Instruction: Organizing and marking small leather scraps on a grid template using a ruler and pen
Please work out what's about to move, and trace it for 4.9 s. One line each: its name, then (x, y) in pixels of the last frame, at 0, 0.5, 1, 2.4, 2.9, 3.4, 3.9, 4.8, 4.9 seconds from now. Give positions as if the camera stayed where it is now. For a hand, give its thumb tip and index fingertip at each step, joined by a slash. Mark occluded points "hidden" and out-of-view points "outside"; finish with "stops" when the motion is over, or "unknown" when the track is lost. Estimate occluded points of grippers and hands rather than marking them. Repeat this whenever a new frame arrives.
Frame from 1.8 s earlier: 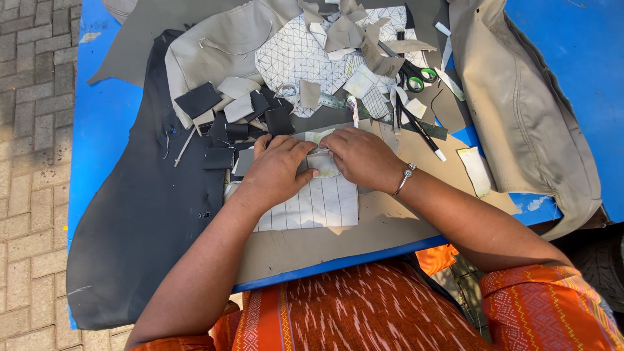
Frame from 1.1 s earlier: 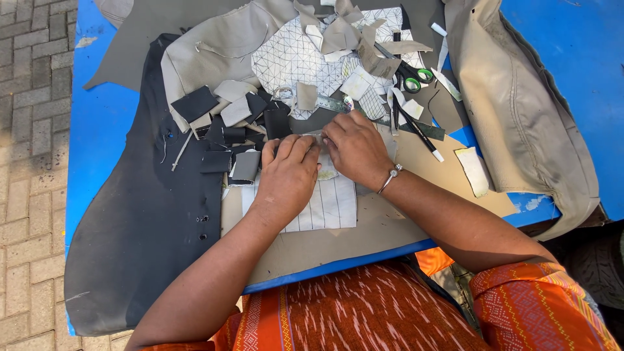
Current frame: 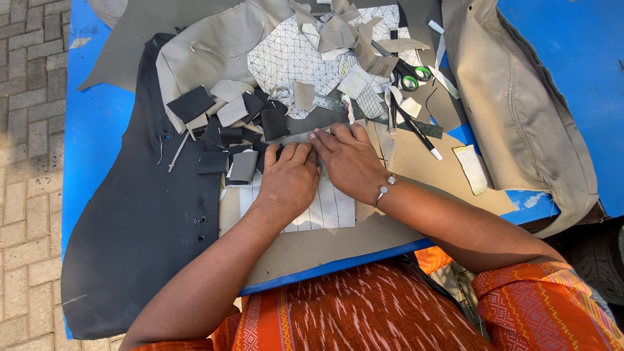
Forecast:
small grey leather piece with white backing: (354, 83) (354, 83) (354, 83) (354, 83) (354, 83) (354, 83) (348, 82) (323, 151) (323, 152)
small grey leather piece with white backing: (319, 158) (319, 159) (321, 161) (267, 134) stops
small black leather piece: (274, 122) (274, 122) (274, 122) (309, 146) (308, 145) (314, 144) (253, 109) (245, 130) (245, 130)
left hand: (319, 169)/(314, 153) (318, 171)/(314, 150) (312, 155)/(315, 146) (320, 180)/(316, 155) (317, 175)/(315, 156) (307, 162)/(313, 151) (257, 123)/(261, 107) (314, 189)/(310, 150) (314, 187)/(310, 152)
right hand: (321, 156)/(312, 139) (327, 167)/(322, 142) (335, 162)/(329, 149) (319, 137)/(327, 137) (333, 153)/(319, 141) (345, 158)/(326, 151) (351, 95)/(354, 80) (339, 164)/(326, 147) (327, 168)/(323, 146)

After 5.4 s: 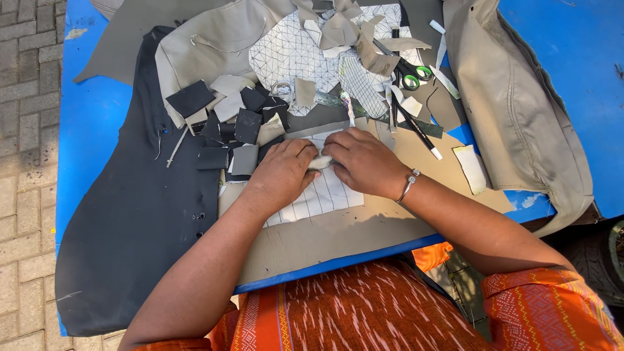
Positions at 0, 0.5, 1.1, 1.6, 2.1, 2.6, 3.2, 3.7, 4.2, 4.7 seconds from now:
small glue tube: (349, 108) (347, 102) (321, 138) (325, 129) (330, 137) (319, 147) (328, 142) (355, 93) (367, 98) (367, 98)
left hand: (315, 174)/(315, 152) (314, 171)/(315, 151) (311, 146)/(299, 128) (302, 136)/(290, 120) (314, 175)/(315, 161) (313, 177)/(315, 164) (313, 174)/(314, 163) (312, 169)/(314, 159) (311, 160)/(311, 154) (311, 149)/(311, 140)
right hand: (333, 166)/(326, 153) (343, 111)/(355, 94) (326, 134)/(317, 123) (315, 133)/(313, 108) (323, 139)/(321, 132) (318, 144)/(311, 143) (325, 142)/(319, 141) (374, 97)/(357, 79) (331, 157)/(322, 145) (325, 157)/(321, 157)

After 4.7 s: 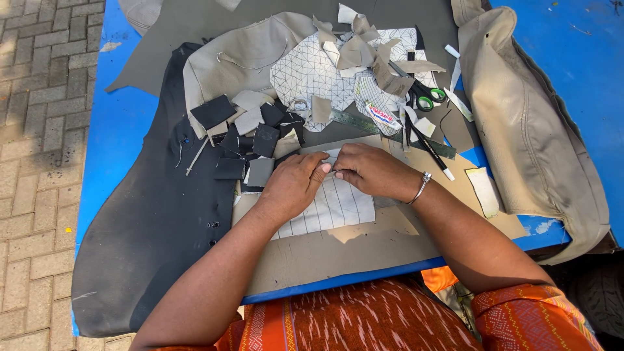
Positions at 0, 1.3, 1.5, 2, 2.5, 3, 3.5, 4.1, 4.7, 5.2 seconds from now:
white lined template sheet: (320, 193) (320, 193) (320, 193) (320, 193) (320, 193) (320, 193) (320, 193) (320, 193) (331, 202) (335, 203)
small grey leather piece with white backing: (331, 167) (330, 164) (331, 164) (329, 164) (338, 163) (285, 121) (282, 126) (280, 112) hidden hidden
folded black leather piece: (288, 164) (288, 164) (288, 164) (288, 164) (288, 164) (288, 164) (295, 164) (287, 141) (274, 154) (270, 160)
left hand: (327, 164)/(327, 155) (347, 213)/(333, 176) (347, 212)/(334, 176) (333, 192)/(334, 179) (324, 178)/(334, 171) (300, 134)/(307, 130) (299, 176)/(295, 144) (284, 156)/(286, 125) (281, 97)/(269, 69) (305, 128)/(277, 80)
right hand: (339, 172)/(336, 172) (342, 163)/(341, 156) (342, 165)/(342, 158) (349, 174)/(336, 165) (363, 186)/(344, 177) (370, 96)/(373, 88) (367, 96)/(368, 91) (341, 125)/(340, 116) (348, 228)/(329, 197) (356, 132)/(358, 115)

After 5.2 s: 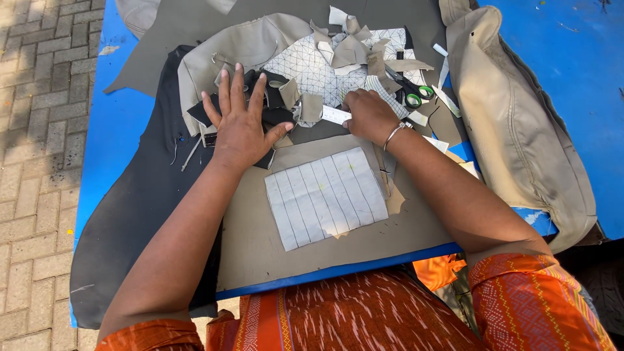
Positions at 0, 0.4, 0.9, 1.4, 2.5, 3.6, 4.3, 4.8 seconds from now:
steel ruler: (369, 124) (353, 84) (346, 167) (342, 170) (337, 172) (340, 160) (338, 154) (344, 155)
black pen with white cap: (405, 146) (405, 146) (405, 146) (405, 146) (405, 146) (357, 139) (353, 127) (366, 154)
white lined template sheet: (326, 198) (327, 197) (325, 191) (325, 185) stops
folded black leather piece: (263, 156) (263, 156) (263, 156) (263, 156) (263, 156) (263, 156) (263, 156) (245, 141)
left hand: (292, 123)/(264, 76) (345, 250)/(339, 208) (330, 228)/(330, 194) (328, 229)/(327, 198) (342, 218)/(327, 183) (292, 157)/(297, 143) (338, 188)/(323, 167) (280, 166)/(283, 150)
right hand: (345, 128)/(347, 112) (349, 86)/(350, 75) (331, 175)/(318, 164) (329, 182)/(316, 170) (432, 141)/(402, 125) (356, 145)/(347, 130) (347, 126)/(344, 118) (373, 162)/(357, 146)

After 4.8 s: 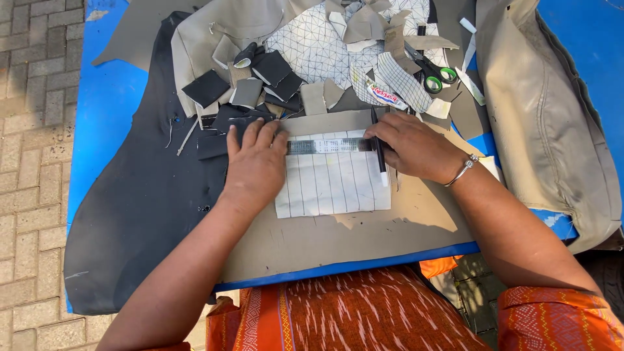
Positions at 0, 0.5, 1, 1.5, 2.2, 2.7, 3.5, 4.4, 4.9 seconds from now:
black pen with white cap: (378, 147) (382, 146) (386, 139) (378, 133) (378, 137) (381, 131) (352, 98) (289, 115) (290, 118)
white lined template sheet: (331, 175) (331, 175) (331, 175) (329, 160) stops
folded grey leather piece: (246, 93) (237, 75) stops
left hand: (282, 153)/(286, 135) (272, 136)/(283, 110) (338, 191)/(340, 164) (348, 200)/(357, 170) (355, 194)/(344, 158) (358, 189)/(338, 149) stops
right hand: (384, 152)/(367, 134) (390, 150)/(371, 133) (394, 145)/(374, 125) (386, 138)/(365, 119) (387, 144)/(366, 125) (387, 141)/(369, 120) (341, 111)/(334, 104) (283, 127)/(278, 118) (285, 131)/(279, 124)

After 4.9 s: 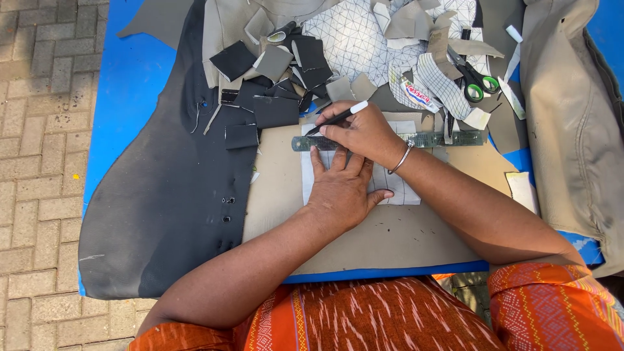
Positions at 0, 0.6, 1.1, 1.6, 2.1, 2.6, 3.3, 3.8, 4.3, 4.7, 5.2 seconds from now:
steel ruler: (389, 140) (389, 140) (389, 140) (389, 140) (389, 140) (385, 149) (383, 153) stops
black pen with white cap: (337, 118) (385, 115) (423, 113) (446, 111) (460, 115) (437, 147) (439, 152) (383, 129) (336, 133) (339, 135) (396, 127)
left hand: (389, 192)/(371, 153) (390, 192)/(372, 150) (389, 190)/(371, 151) (389, 191)/(371, 151) (386, 191)/(371, 152) (382, 195)/(371, 157) (384, 202)/(371, 163) stops
right hand: (322, 129)/(317, 121) (369, 126)/(367, 121) (408, 120)/(404, 116) (431, 120)/(428, 115) (450, 115)/(435, 97) (431, 157)/(422, 138) (428, 162)/(421, 143) (366, 131)/(362, 119) (320, 140)/(315, 132) (324, 141)/(319, 134) (383, 135)/(378, 131)

